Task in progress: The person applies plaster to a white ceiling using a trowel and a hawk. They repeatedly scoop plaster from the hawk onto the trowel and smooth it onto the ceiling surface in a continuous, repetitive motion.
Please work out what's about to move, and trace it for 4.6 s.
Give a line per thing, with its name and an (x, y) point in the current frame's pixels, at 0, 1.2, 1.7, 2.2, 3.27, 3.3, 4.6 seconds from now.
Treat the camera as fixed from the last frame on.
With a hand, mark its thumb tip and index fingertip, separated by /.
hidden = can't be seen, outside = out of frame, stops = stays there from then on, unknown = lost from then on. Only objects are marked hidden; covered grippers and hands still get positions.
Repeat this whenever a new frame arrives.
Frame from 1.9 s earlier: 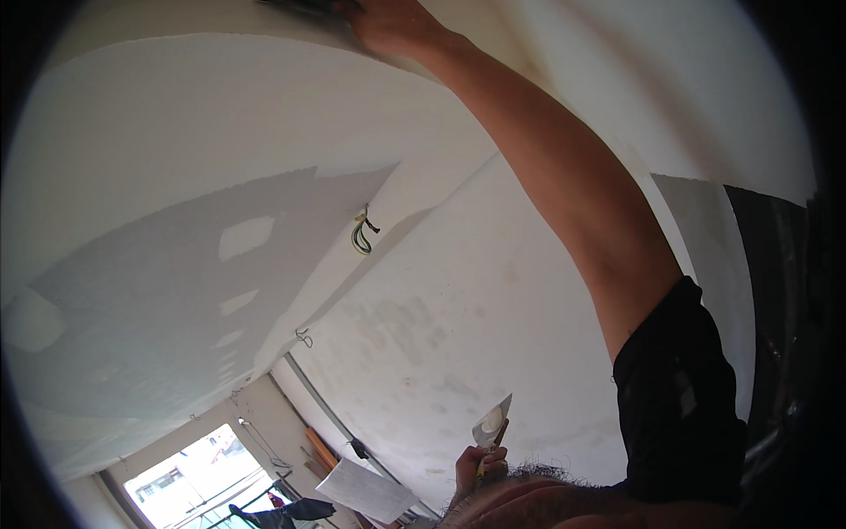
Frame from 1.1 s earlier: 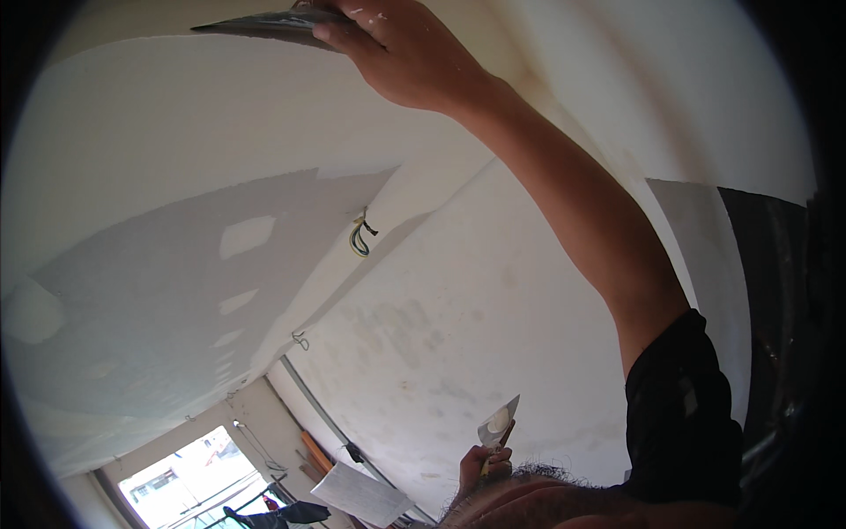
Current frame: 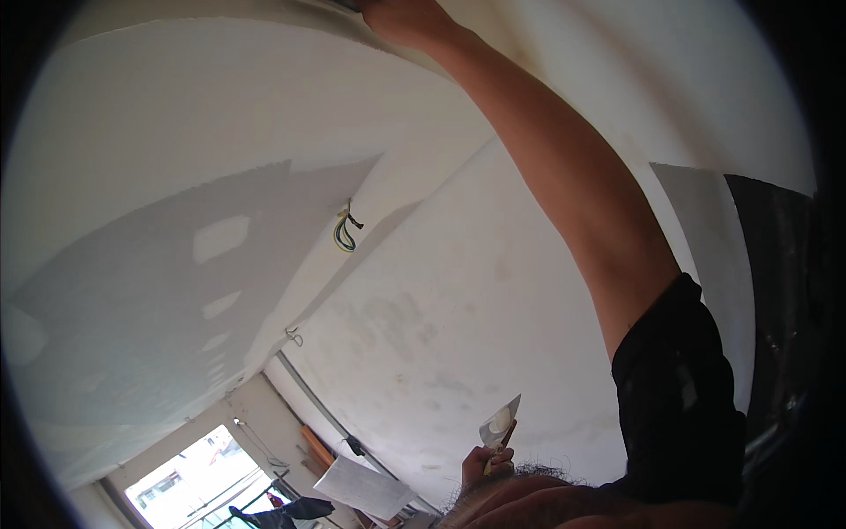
rectangular dark steel scraper blade: (341, 4) (293, 25) (350, 16) (337, 6) (305, 16) (300, 17) (386, 18)
right hand: outside (333, 39)/(315, 22) (379, 34)/(359, 24) outside outside outside (400, 7)/(389, 2)

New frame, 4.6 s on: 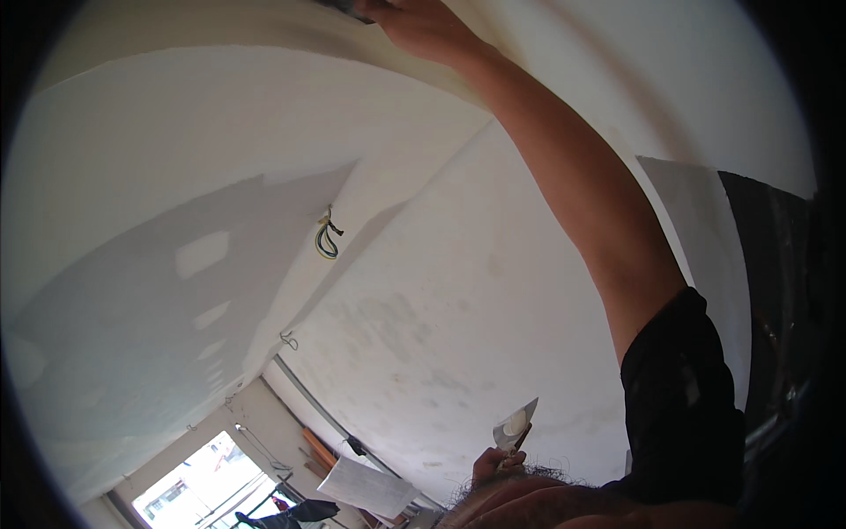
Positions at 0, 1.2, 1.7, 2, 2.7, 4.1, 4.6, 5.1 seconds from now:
rectangular dark steel scraper blade: (348, 7) (320, 6) (351, 12) (310, 21) (310, 35) (427, 78) (341, 40) (388, 38)
putty knife with yellow-black handle: (514, 430) (510, 431) (515, 431) (511, 433) (520, 431) (513, 392) stops
left hand: (503, 455)/(529, 428) (499, 459)/(525, 432) (504, 457)/(531, 431) (500, 456)/(525, 432) (508, 455)/(537, 430) (489, 422)/(519, 393) (493, 425)/(523, 398) (498, 417)/(527, 394)
right hand: outside outside outside outside (348, 35)/(323, 21) (461, 104)/(444, 85) (379, 54)/(359, 39) (413, 39)/(405, 22)

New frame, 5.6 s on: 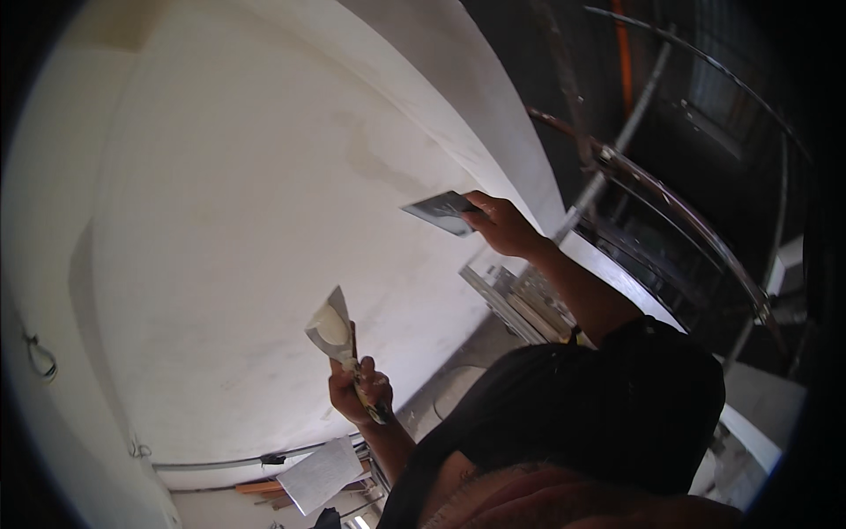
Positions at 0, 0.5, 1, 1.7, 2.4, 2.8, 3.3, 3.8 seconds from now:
rectangular dark steel scraper blade: (444, 212) (459, 110) (491, 271) (376, 305) (216, 88) hidden hidden hidden
putty knife with yellow-black handle: (334, 333) (358, 320) (356, 302) (350, 301) (215, 348) (246, 404) (259, 449) (268, 465)
left hand: (343, 375)/(339, 327) (358, 360)/(360, 311) (383, 328)/(364, 303) (373, 313)/(336, 296) (231, 382)/(207, 363) (263, 429)/(251, 419) (283, 465)/(270, 456) (292, 479)/(279, 470)
right hand: (464, 215)/(460, 198) (474, 110)/(471, 96) (503, 272)/(497, 257) (388, 291)/(374, 281) (234, 79)/(224, 44) unknown

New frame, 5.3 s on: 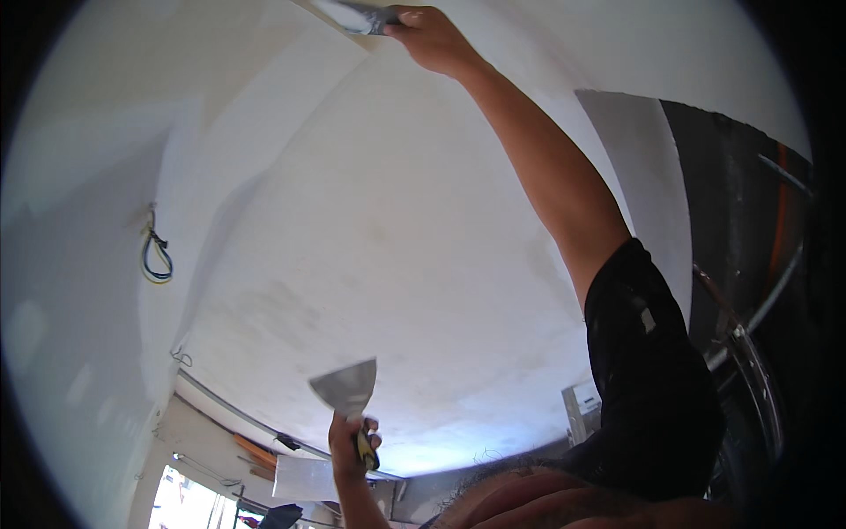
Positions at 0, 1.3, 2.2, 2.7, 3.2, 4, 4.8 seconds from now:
rectangular dark steel scraper blade: (357, 16) (457, 370) (449, 105) outside outside outside outside
putty knife with yellow-black handle: (348, 393) (408, 323) (131, 429) (81, 394) (83, 397) (80, 389) (80, 387)
left hand: (356, 419)/(356, 398) (440, 355)/(423, 328) (123, 397)/(109, 363) (71, 355)/(58, 330) (72, 352)/(61, 326) (72, 343)/(68, 324) (74, 343)/(68, 314)
right hand: (387, 25)/(385, 24) (485, 364)/(469, 355) (482, 119)/(475, 87) outside outside outside outside

